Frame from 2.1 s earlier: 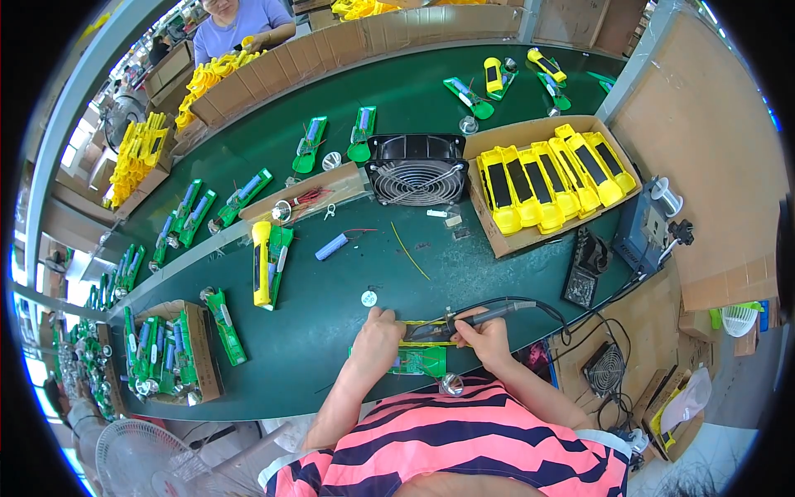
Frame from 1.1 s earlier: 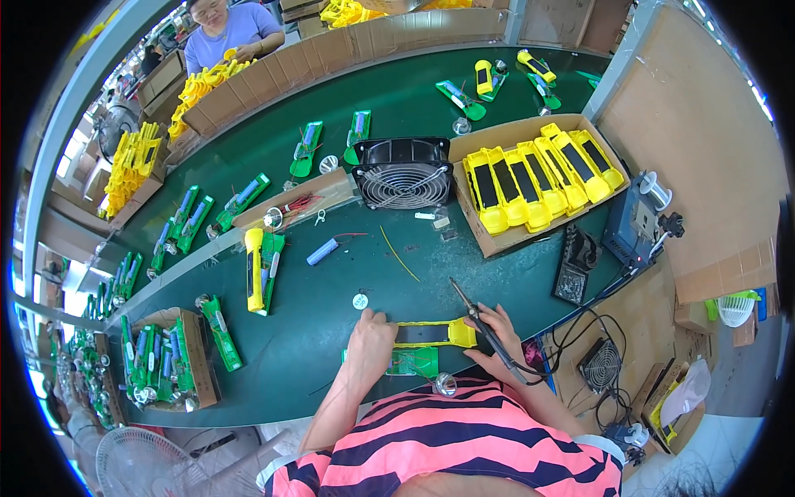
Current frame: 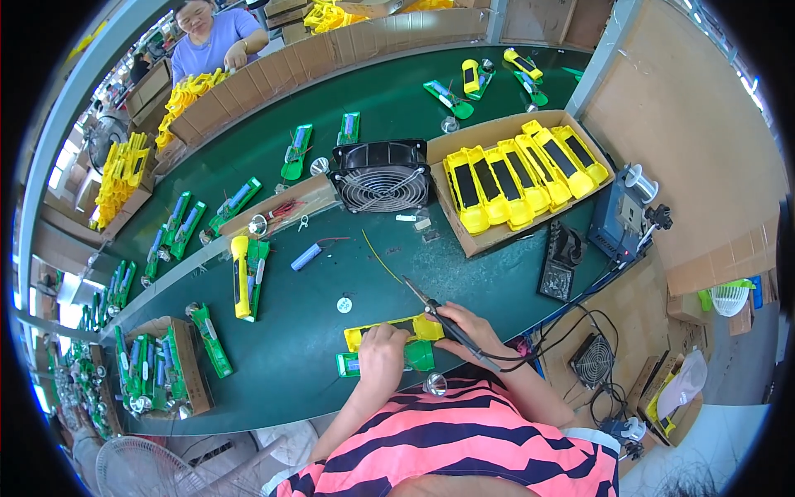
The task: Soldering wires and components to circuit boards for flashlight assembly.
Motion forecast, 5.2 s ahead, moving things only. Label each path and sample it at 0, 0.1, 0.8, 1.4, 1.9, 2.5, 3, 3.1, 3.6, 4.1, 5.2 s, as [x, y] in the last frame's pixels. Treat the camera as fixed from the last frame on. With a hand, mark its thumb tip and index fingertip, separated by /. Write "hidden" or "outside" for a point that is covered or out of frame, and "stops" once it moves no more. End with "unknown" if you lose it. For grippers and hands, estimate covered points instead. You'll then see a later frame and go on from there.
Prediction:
soldering iron: [450, 326] [456, 324] [471, 309] [478, 319] [441, 342] [441, 333] [447, 330] [448, 331] [477, 351] [475, 346] [481, 349]
left hand: [404, 344]/[407, 338] [396, 342]/[403, 334] [399, 337]/[402, 335] [400, 335]/[401, 334] [401, 335]/[402, 333] [388, 364]/[393, 354] [394, 359]/[393, 352] [398, 354]/[394, 350] [394, 358]/[392, 355] stops
right hand: [438, 342]/[438, 312] [444, 340]/[444, 317] [453, 321]/[454, 313] [463, 328]/[463, 316] [427, 374]/[430, 325] [430, 365]/[427, 317] [431, 361]/[425, 322] [437, 360]/[435, 324] [461, 353]/[464, 344] [456, 351]/[458, 341] [464, 352]/[465, 345]

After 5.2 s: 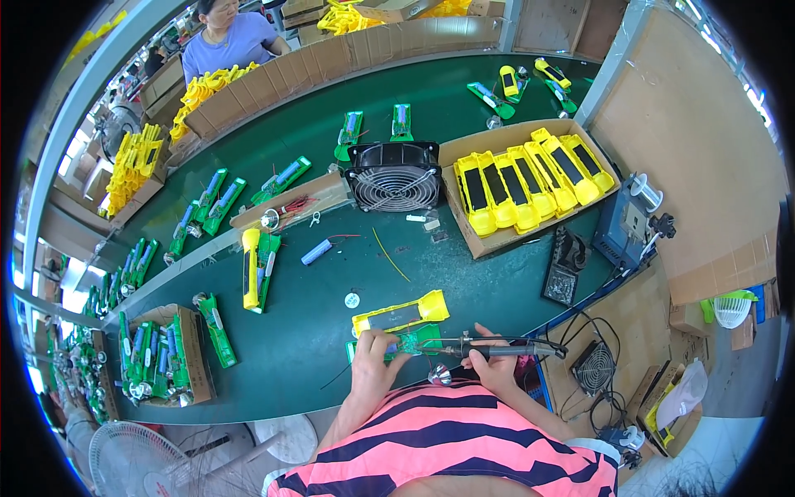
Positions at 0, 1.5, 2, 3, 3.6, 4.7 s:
soldering iron: [484, 350] [482, 343] [486, 341] [528, 308] [548, 318] [608, 214]
yellow flashlight shell with solar panel: [397, 316] [397, 316] [397, 316] [397, 329] [387, 96] [407, 87]
green flashlight shell with circuit board and battery: [396, 344] [396, 345] [395, 344] [411, 340] [397, 100] [419, 92]
green flashlight shell with circuit board and battery: [401, 124] [401, 124] [401, 124] [401, 124] [401, 124] [389, 350]
left hand: [400, 358]/[391, 355] [397, 368]/[406, 355] [397, 365]/[405, 354] [377, 358]/[361, 342] [394, 119]/[380, 99] [400, 369]/[390, 331]
right hand: [467, 353]/[469, 346] [464, 347]/[466, 341] [471, 345]/[471, 336] [519, 315]/[530, 295] [539, 320]/[551, 302] [594, 186]/[597, 170]

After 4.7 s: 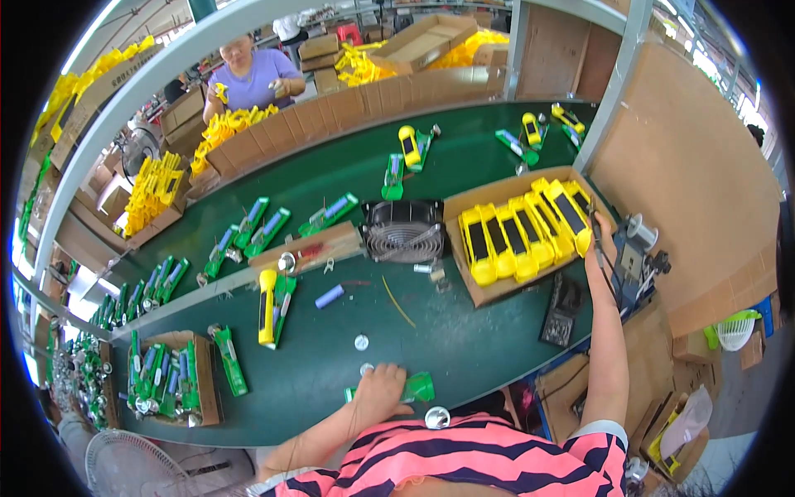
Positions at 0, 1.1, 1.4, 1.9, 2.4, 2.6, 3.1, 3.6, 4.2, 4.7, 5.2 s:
soldering iron: [602, 258] [458, 370] [454, 371] [467, 373] [471, 376] [472, 375] [466, 375] [458, 375] [470, 368] [473, 370] [433, 390]
yellow flashlight shell with solar panel: [568, 214] [407, 380] [407, 380] [411, 380] [415, 380] [415, 379] [417, 378] [398, 379] stops
left hand: [405, 408]/[397, 372] [379, 382]/[384, 381] [377, 382]/[383, 381] [377, 382]/[380, 381] [377, 382]/[380, 380] [378, 378]/[382, 376] [411, 403]/[416, 396] [403, 389]/[407, 382] stops
right hand: [589, 233]/[591, 217] [442, 373]/[442, 370] [439, 375]/[437, 371] [459, 379]/[461, 366] [455, 394]/[454, 370] [455, 394]/[455, 368] [452, 390]/[455, 364] [446, 388]/[444, 372] [458, 373]/[458, 367] [460, 377]/[460, 371] [424, 419]/[429, 374]

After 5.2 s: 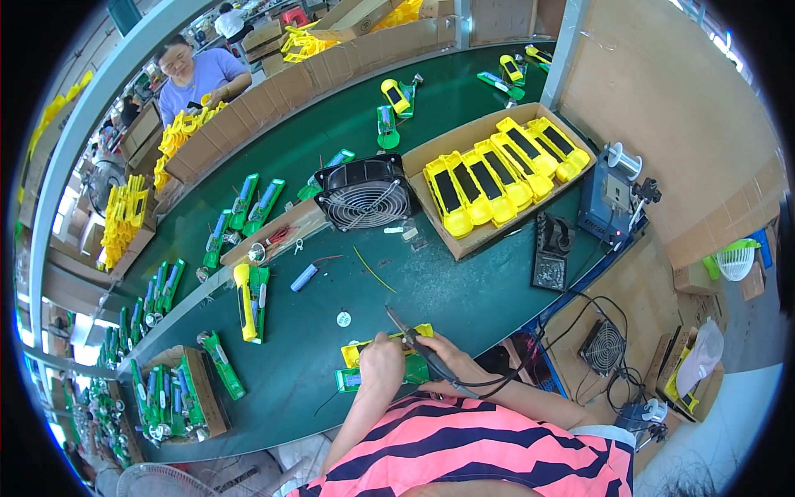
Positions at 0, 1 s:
soldering iron: [427, 354] [441, 334]
green flashlight shell with circuit board and battery: [383, 374] [391, 358]
right hand: [423, 385]/[420, 338] [431, 360]/[424, 318]

